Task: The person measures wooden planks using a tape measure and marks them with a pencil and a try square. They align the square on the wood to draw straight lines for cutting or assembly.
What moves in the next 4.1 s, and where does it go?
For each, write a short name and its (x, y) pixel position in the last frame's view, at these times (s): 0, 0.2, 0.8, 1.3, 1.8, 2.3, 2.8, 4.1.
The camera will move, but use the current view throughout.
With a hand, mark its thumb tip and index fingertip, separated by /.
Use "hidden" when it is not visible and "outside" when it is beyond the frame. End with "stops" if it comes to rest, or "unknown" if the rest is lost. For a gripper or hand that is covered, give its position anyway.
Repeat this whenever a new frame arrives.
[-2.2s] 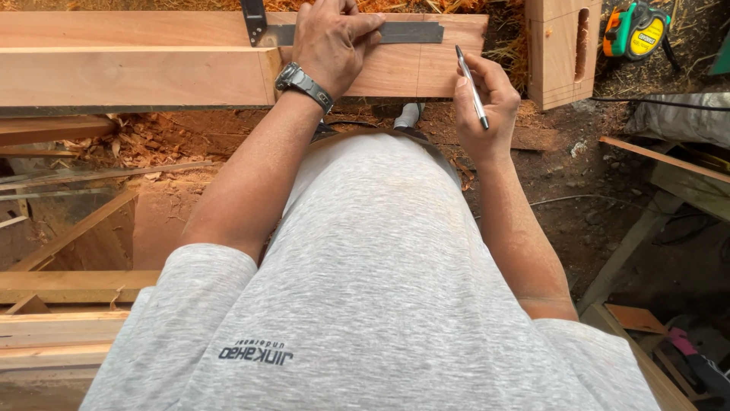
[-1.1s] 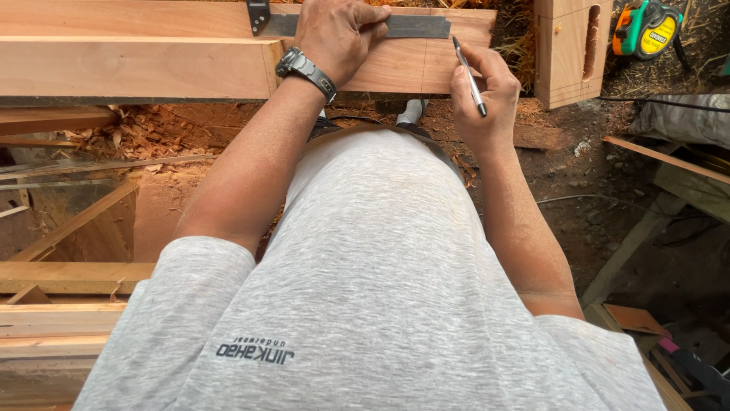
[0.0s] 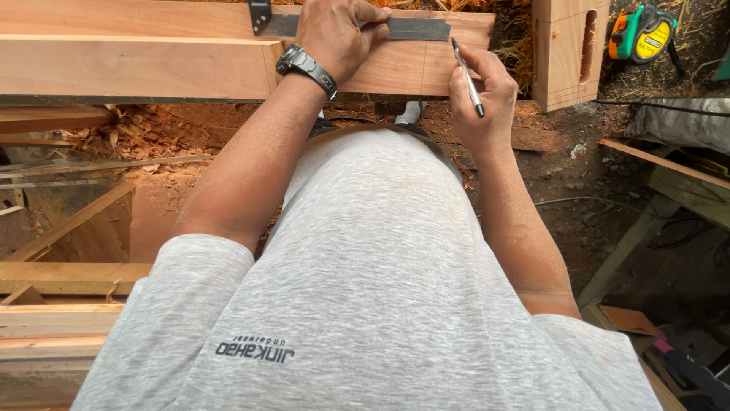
metal try square with black handle: (287, 25) (286, 25) (288, 24) (285, 23) (216, 81) (77, 198) outside outside
silver and black pen: (468, 78) (467, 77) (468, 77) (467, 76) (525, 104) (332, 92) (25, 59) outside
wooden beam with mortise slot: (125, 66) (125, 66) (125, 66) (125, 66) (125, 66) (125, 66) outside outside
right hand: (461, 70)/(456, 51) (460, 70)/(455, 50) (461, 69)/(456, 50) (461, 67)/(455, 48) (546, 80)/(506, 70) (293, 91)/(302, 95) (65, 133)/outside outside

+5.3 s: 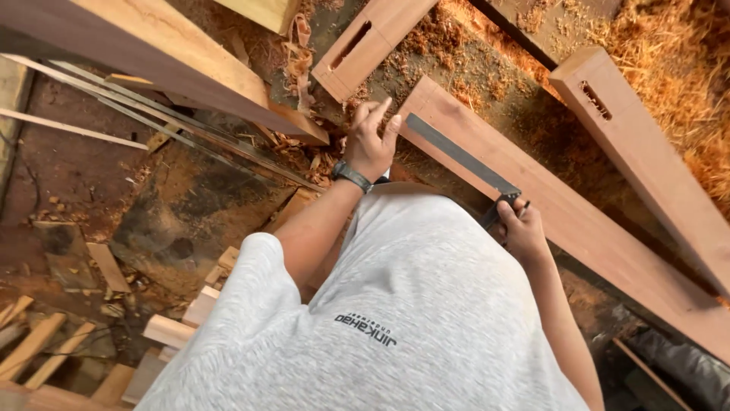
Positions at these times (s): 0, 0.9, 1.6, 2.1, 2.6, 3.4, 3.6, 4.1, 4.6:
metal try square with black handle: (468, 160) (460, 150) (470, 154) (603, 272) (640, 361) outside outside outside (729, 340)
silver and black pen: (524, 209) (518, 197) (525, 204) (592, 339) (605, 410) outside outside outside outside
left hand: (395, 114)/(391, 98) (401, 109)/(401, 106) (403, 107)/(405, 100) (539, 213)/(553, 197) (630, 308)/(678, 289) outside outside outside outside
right hand: (501, 201)/(500, 211) (490, 189)/(494, 201) (499, 193)/(499, 196) (591, 318)/(586, 317) (614, 395)/(605, 392) outside outside outside outside

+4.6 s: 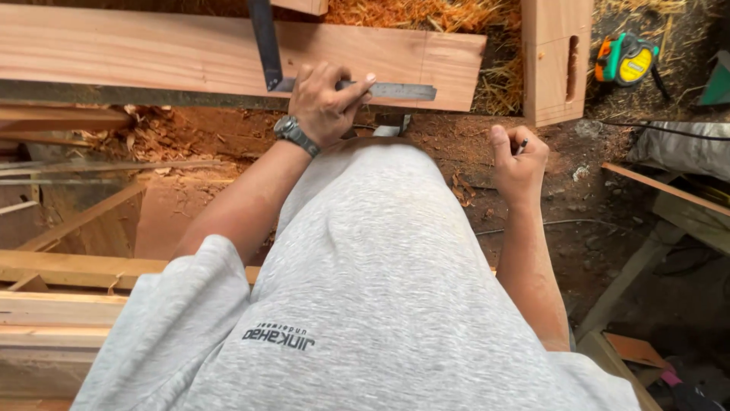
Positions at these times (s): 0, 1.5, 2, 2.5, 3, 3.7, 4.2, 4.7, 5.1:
metal try square with black handle: (342, 88) (374, 86) (373, 87) (373, 89) (374, 89) (373, 88) (373, 88) (369, 89) (415, 95)
silver and black pen: (520, 146) (461, 132) (451, 129) (449, 126) (449, 124) (449, 124) (448, 123) (471, 143) (441, 130)
left hand: (368, 94)/(372, 79) (365, 93)/(372, 77) (364, 91)/(369, 84) (364, 93)/(356, 95) (364, 94)/(356, 94) (365, 92)/(368, 85) (364, 93)/(366, 86) (363, 93)/(371, 61) unknown
right hand: (495, 128)/(500, 153) (451, 118)/(446, 109) (442, 117)/(440, 108) (441, 113)/(439, 107) (441, 111)/(439, 107) (441, 110)/(438, 105) (440, 111)/(438, 105) (460, 118)/(452, 122) (403, 131)/(397, 144)

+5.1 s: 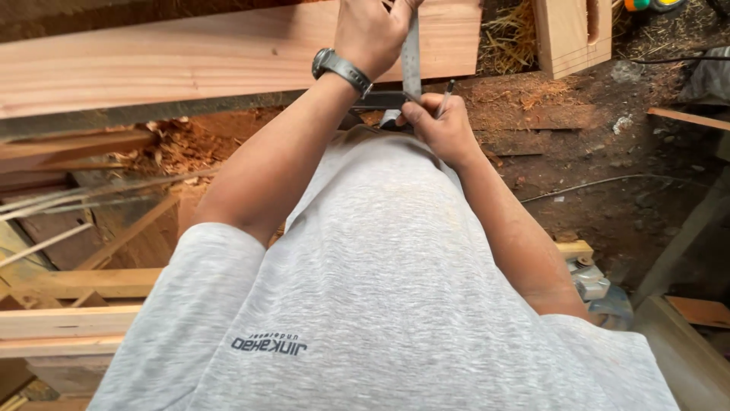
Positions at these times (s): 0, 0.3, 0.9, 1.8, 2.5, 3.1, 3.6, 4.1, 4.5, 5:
metal try square with black handle: (411, 63) (420, 39) (422, 34) (425, 27) (427, 10) outside outside outside outside outside
silver and black pen: (445, 98) (453, 85) (464, 85) (467, 81) (457, 19) (485, 121) (513, 73) outside (332, 35) outside
wide wooden plank: (171, 63) (171, 63) (171, 63) (171, 63) (171, 63) (171, 63) (171, 63) (171, 63) (171, 63) outside
right hand: (403, 106)/(399, 121) (418, 87)/(413, 105) (422, 87)/(418, 87) (424, 87)/(417, 85) (450, 22)/outside (471, 125)/(463, 114) (510, 95)/(512, 71) (386, 4)/outside (339, 57)/(340, 45) outside

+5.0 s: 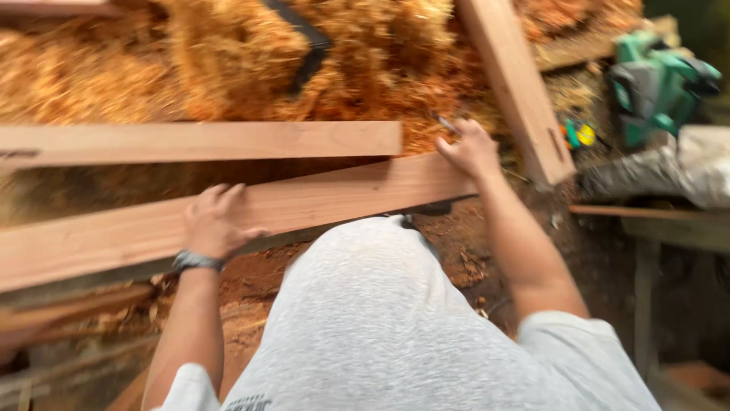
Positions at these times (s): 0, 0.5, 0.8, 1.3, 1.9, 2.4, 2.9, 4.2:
silver and black pen: (447, 123) (476, 118) (386, 130) (268, 142) (212, 139) (141, 111) (330, 148) (422, 82)
wide wooden plank: (188, 226) (204, 213) (213, 213) (206, 218) (206, 218) (206, 218) (206, 218) (225, 222)
wooden beam with mortise slot: (182, 142) (182, 142) (182, 142) (182, 142) (143, 146) outside outside outside
left hand: (261, 233)/(242, 186) (291, 236)/(256, 178) (316, 213)/(275, 179) (235, 183)/(190, 153) (167, 168)/(148, 136) outside outside (217, 211)/(210, 187)
right hand: (435, 141)/(451, 136) (456, 127)/(468, 112) (375, 156)/(381, 117) (278, 175)/(264, 118) (224, 171)/(216, 129) (121, 117)/(172, 154) (328, 161)/(343, 154) (413, 111)/(441, 97)

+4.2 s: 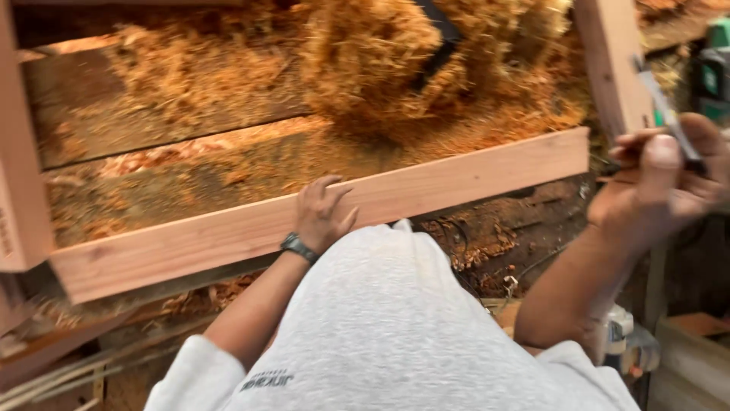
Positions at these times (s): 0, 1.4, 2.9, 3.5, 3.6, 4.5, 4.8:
metal try square with black handle: (439, 23) (439, 23) (459, 37) (464, 25) (517, 22) (596, 109) (607, 122)
silver and black pen: (666, 112) (692, 95) (468, 49) (500, 56) (564, 50) (587, 172) (601, 171)
wide wooden plank: (331, 213) (360, 205) (334, 223) (361, 213) (387, 206) (432, 202) (436, 202)
left hand: (357, 209)/(352, 188) (466, 204)/(437, 164) (407, 204)/(413, 210) (452, 218)/(424, 188) (469, 213)/(445, 180) (579, 185)/(610, 161) (588, 182)/(610, 161)
right hand: (660, 140)/(680, 125) (694, 103)/(692, 97) (460, 55)/(479, 40) (476, 57)/(494, 57) (529, 59)/(567, 26) (571, 167)/(569, 163) (586, 168)/(580, 165)

